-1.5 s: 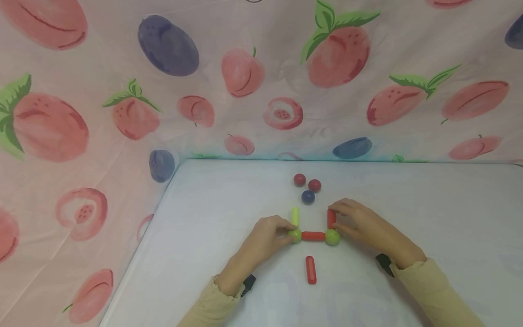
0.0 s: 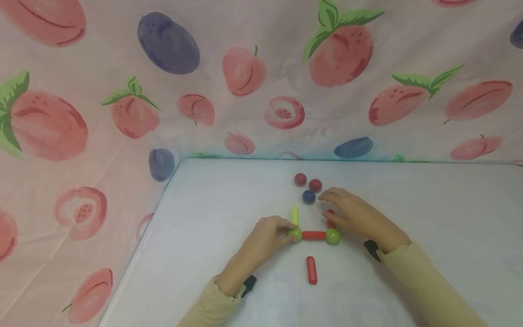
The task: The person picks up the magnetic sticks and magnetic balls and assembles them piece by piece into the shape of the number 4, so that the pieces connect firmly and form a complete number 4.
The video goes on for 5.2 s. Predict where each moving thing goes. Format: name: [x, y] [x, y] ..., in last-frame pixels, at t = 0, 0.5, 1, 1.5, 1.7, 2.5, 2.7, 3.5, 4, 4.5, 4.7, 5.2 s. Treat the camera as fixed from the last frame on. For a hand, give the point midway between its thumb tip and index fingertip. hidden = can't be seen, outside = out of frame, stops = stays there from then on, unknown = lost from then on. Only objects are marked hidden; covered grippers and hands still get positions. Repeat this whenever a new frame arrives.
blue magnetic ball: [309, 196] [309, 196] [309, 197] [309, 198] [308, 200] [308, 201] [306, 200] [298, 199] [297, 199] stops
right hand: [322, 210] [315, 203] [311, 201] [309, 203] [309, 204] [308, 205] [307, 204] [299, 202] [298, 202] stops

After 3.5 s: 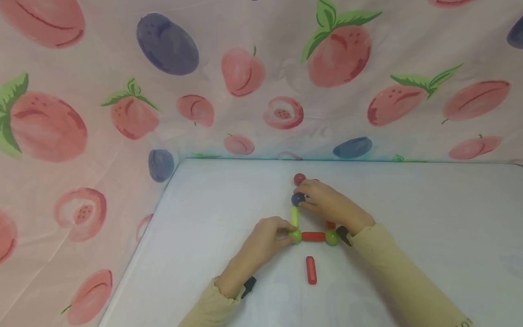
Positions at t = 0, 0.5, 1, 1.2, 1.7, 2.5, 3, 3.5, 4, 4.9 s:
left hand: [299, 236] [299, 236] [298, 237] [298, 237] [298, 237] [299, 236] [301, 235] [309, 236] [319, 237] [331, 239]
right hand: [299, 202] [297, 202] [296, 203] [294, 203] [295, 205] [296, 205] [305, 196] [308, 194] [312, 193] [316, 190]

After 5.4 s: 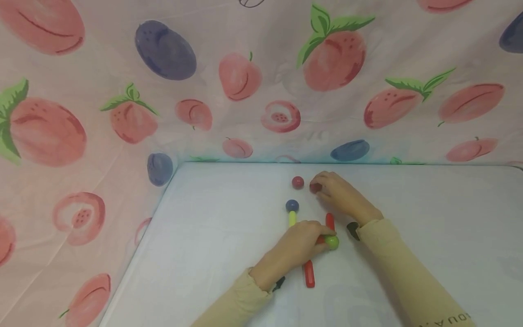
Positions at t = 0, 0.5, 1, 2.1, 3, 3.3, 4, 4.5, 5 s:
red magnetic ball: [315, 187] [319, 191] [323, 194] [330, 205] [327, 206] [327, 206] [326, 207] [322, 204] [320, 202]
green magnetic ball: [332, 243] [332, 243] [332, 243] [332, 243] [332, 243] [332, 243] [330, 241] [326, 238] [323, 235]
red magnetic stick: [320, 240] [320, 240] [320, 240] [320, 240] [320, 240] [320, 240] [318, 239] [313, 236] [310, 233]
left hand: [334, 242] [334, 244] [334, 244] [334, 245] [334, 243] [333, 243] [332, 241] [327, 238] [325, 235]
right hand: [315, 191] [316, 194] [320, 195] [327, 207] [324, 208] [323, 208] [323, 208] [324, 208] [327, 217]

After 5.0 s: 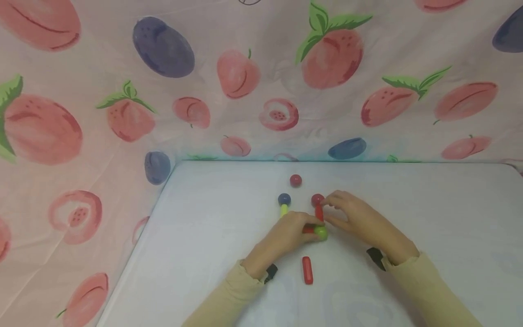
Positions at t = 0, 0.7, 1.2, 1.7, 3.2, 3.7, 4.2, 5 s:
red magnetic stick: [307, 270] [307, 270] [307, 270] [307, 270] [308, 270] [315, 259] [319, 254] [321, 251]
right hand: [325, 215] [325, 235] [320, 248] [314, 260] [310, 269] [315, 258] [318, 252] [322, 252]

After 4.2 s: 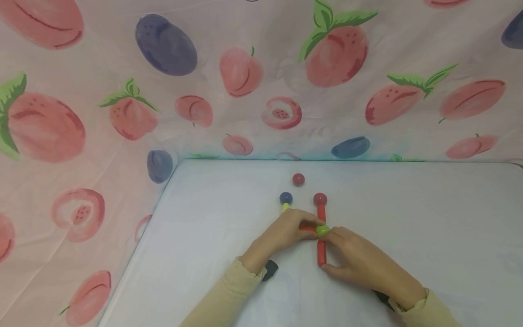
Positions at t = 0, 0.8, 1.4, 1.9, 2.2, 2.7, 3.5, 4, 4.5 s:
right hand: [321, 252] [325, 252] [325, 251] [327, 247] [327, 239] [324, 225] [318, 212] [313, 200] [308, 194]

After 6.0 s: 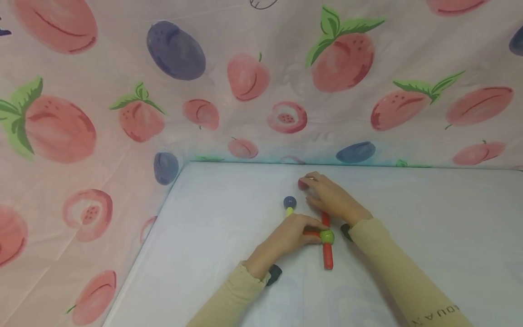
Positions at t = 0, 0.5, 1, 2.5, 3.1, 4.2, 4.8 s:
red magnetic ball: [303, 184] [303, 188] [304, 187] [310, 194] [315, 197] [325, 207] [334, 216]
right hand: [304, 191] [304, 193] [304, 192] [310, 197] [314, 201] [325, 213] [333, 220]

